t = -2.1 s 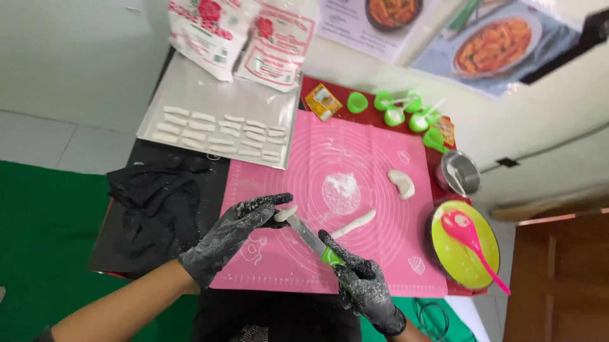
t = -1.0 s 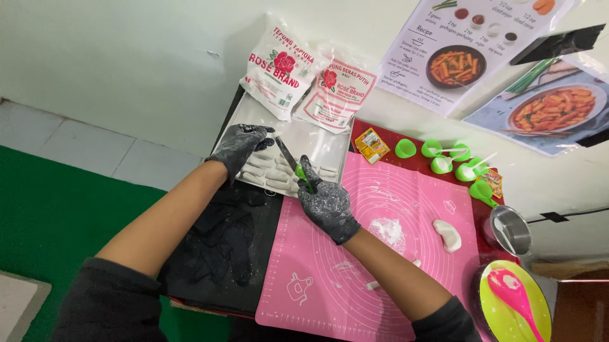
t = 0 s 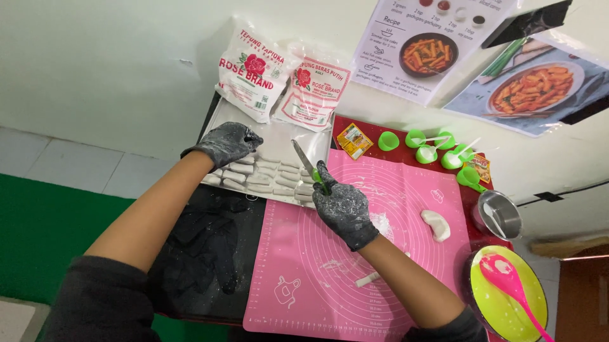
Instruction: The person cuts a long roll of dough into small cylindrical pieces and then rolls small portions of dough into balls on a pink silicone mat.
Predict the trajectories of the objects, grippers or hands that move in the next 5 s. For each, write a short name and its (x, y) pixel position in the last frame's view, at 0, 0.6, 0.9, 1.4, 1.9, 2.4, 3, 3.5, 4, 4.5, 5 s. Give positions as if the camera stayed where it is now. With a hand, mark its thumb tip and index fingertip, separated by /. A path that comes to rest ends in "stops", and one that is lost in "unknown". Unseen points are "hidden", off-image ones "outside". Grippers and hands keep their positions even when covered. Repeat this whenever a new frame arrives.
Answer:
knife with green handle: (313, 171) (320, 169) (320, 171) (323, 169) (325, 170) (334, 173) (336, 176) (308, 176) (266, 159) (263, 155) (263, 150)
left hand: (255, 141)/(255, 142) (259, 142)/(256, 144) (254, 144)/(251, 148) (246, 140)/(239, 143) (241, 138)/(239, 140) (248, 134)/(248, 138) (252, 144)/(251, 146) (250, 140)/(243, 146) (245, 125)/(237, 144) (243, 117)/(233, 144) (245, 120)/(236, 146)
right hand: (314, 188)/(321, 179) (320, 187)/(329, 182) (321, 187)/(332, 181) (324, 186)/(334, 183) (328, 187)/(337, 180) (334, 191)/(343, 182) (340, 192)/(345, 183) (311, 194)/(317, 182) (278, 173)/(285, 170) (285, 164)/(285, 155) (281, 160)/(278, 152)

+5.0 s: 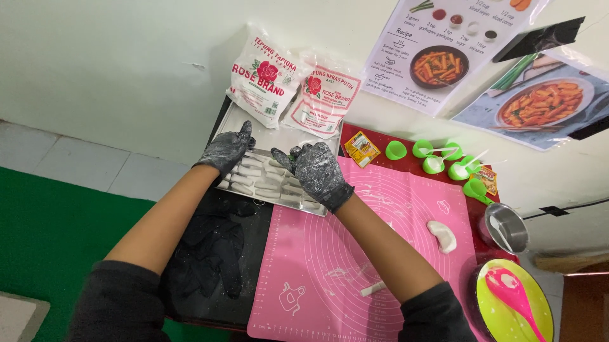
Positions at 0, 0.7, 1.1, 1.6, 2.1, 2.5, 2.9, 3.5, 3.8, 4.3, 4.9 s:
knife with green handle: (272, 156) (272, 157) (272, 154) (281, 151) (291, 151) (367, 193) (430, 287) (410, 334) (405, 335) stops
left hand: (257, 125)/(245, 150) (257, 126)/(244, 147) (251, 123)/(236, 148) (250, 128)/(233, 147) (258, 128)/(237, 143) (262, 140)/(254, 139) (353, 254)/(354, 232) (378, 294)/(380, 270) (377, 296)/(380, 274) (380, 293)/(384, 278) (378, 287)/(387, 275)
right hand: (290, 166)/(287, 158) (297, 166)/(278, 155) (293, 163)/(281, 152) (292, 159)/(295, 150) (306, 160)/(303, 151) (385, 210)/(379, 192) (441, 310)/(440, 285) outside/(417, 327) outside/(415, 331) outside/(415, 328) outside/(415, 326)

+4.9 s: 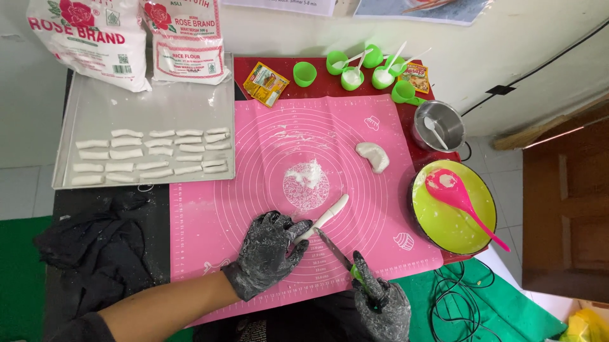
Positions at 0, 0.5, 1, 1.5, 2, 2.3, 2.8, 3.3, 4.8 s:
left hand: (306, 237)/(312, 222) (304, 235)/(307, 218) (302, 235)/(310, 226) (307, 236)/(311, 227) (307, 238)/(313, 229) (306, 237)/(313, 231) (309, 238)/(311, 231) (308, 233)/(311, 235) (301, 233)/(291, 246)
right hand: (360, 289)/(359, 258) (357, 288)/(355, 256) (354, 285)/(360, 278) (359, 288)/(362, 267) (360, 288)/(361, 265) (355, 283)/(355, 262) (355, 286)/(355, 264) (363, 288)/(373, 306) (347, 282)/(343, 266)

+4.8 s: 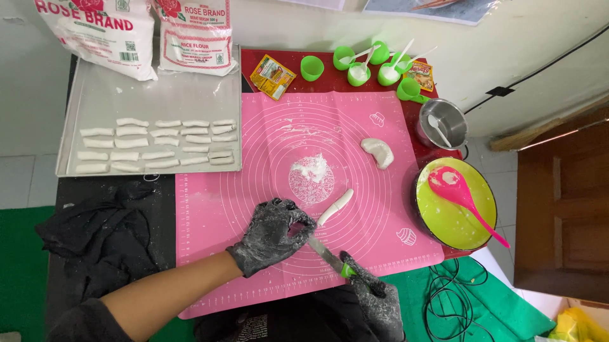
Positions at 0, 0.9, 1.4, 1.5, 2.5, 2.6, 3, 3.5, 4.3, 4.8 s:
knife with green handle: (342, 267) (354, 262) (326, 252) (319, 247) (314, 233) stops
small white dough piece: (306, 233) (303, 210) (301, 196) (299, 190) (121, 114) (118, 104) (113, 96) (87, 105) (95, 107) (88, 106)
left hand: (305, 226)/(296, 238) (308, 217)/(311, 221) (288, 188)/(304, 183) (281, 184)/(300, 177) (81, 81)/(117, 95) (65, 77)/(108, 79) (45, 74)/(99, 86) (30, 92)/(69, 89) (45, 95)/(82, 104) (87, 114)/(80, 101)
right hand: (349, 275)/(345, 259) (364, 272)/(359, 259) (337, 262)/(332, 252) (331, 260)/(325, 247) (202, 140)/(190, 130) (173, 121)/(165, 113) (151, 101)/(141, 102) (119, 115)/(112, 108) (89, 112)/(85, 107) (91, 104)/(88, 97)

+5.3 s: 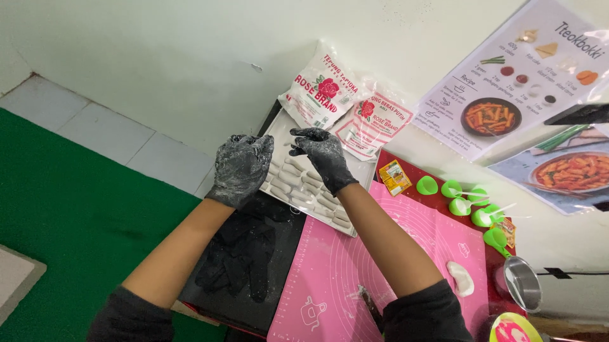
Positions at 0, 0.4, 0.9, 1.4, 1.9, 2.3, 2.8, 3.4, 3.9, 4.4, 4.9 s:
small white dough piece: (293, 143) (283, 145) (272, 150) (271, 153) (274, 153) (273, 153) (272, 151) stops
left hand: (279, 151)/(271, 142) (252, 154)/(249, 139) (234, 157)/(230, 140) (246, 152)/(245, 142) (248, 151)/(246, 140) (248, 154)/(246, 141) (258, 146)/(262, 134) (257, 156)/(270, 148) (256, 153)/(267, 143) (255, 158)/(265, 149) (253, 159)/(264, 146)
right hand: (294, 135)/(294, 129) (283, 143)/(281, 135) (274, 142)/(272, 138) (277, 150)/(276, 149) (279, 151)/(275, 151) (278, 148)/(277, 148) (277, 147)/(277, 148) (276, 149)/(279, 149) (272, 146)/(277, 146) (272, 147)/(275, 148) (272, 152)/(274, 152)

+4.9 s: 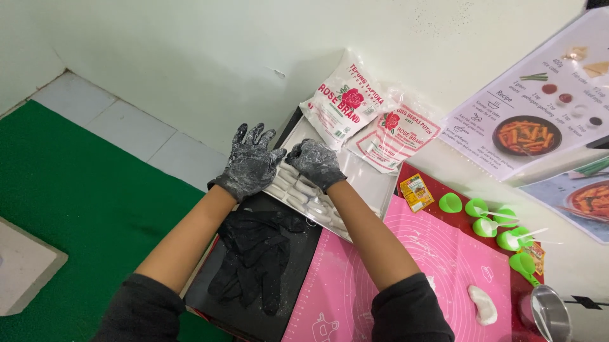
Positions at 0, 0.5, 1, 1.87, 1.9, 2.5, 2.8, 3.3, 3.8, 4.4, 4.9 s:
left hand: (271, 165)/(283, 153) (266, 162)/(282, 147) (270, 162)/(286, 148) (275, 166)/(290, 160) (275, 166)/(291, 160) (274, 166)/(286, 158) (273, 158)/(286, 157) (272, 151)/(275, 145) (352, 197)/(349, 179) (414, 266)/(425, 250) (452, 284)/(452, 268)
right hand: (290, 160)/(292, 160) (290, 160)/(292, 160) (299, 143)/(295, 142) (300, 159)/(300, 160) (301, 159)/(300, 160) (293, 151)/(299, 155) (297, 155)/(302, 158) (297, 155)/(295, 150) (404, 127)/(366, 102) (516, 221)/(494, 184) (556, 262)/(535, 230)

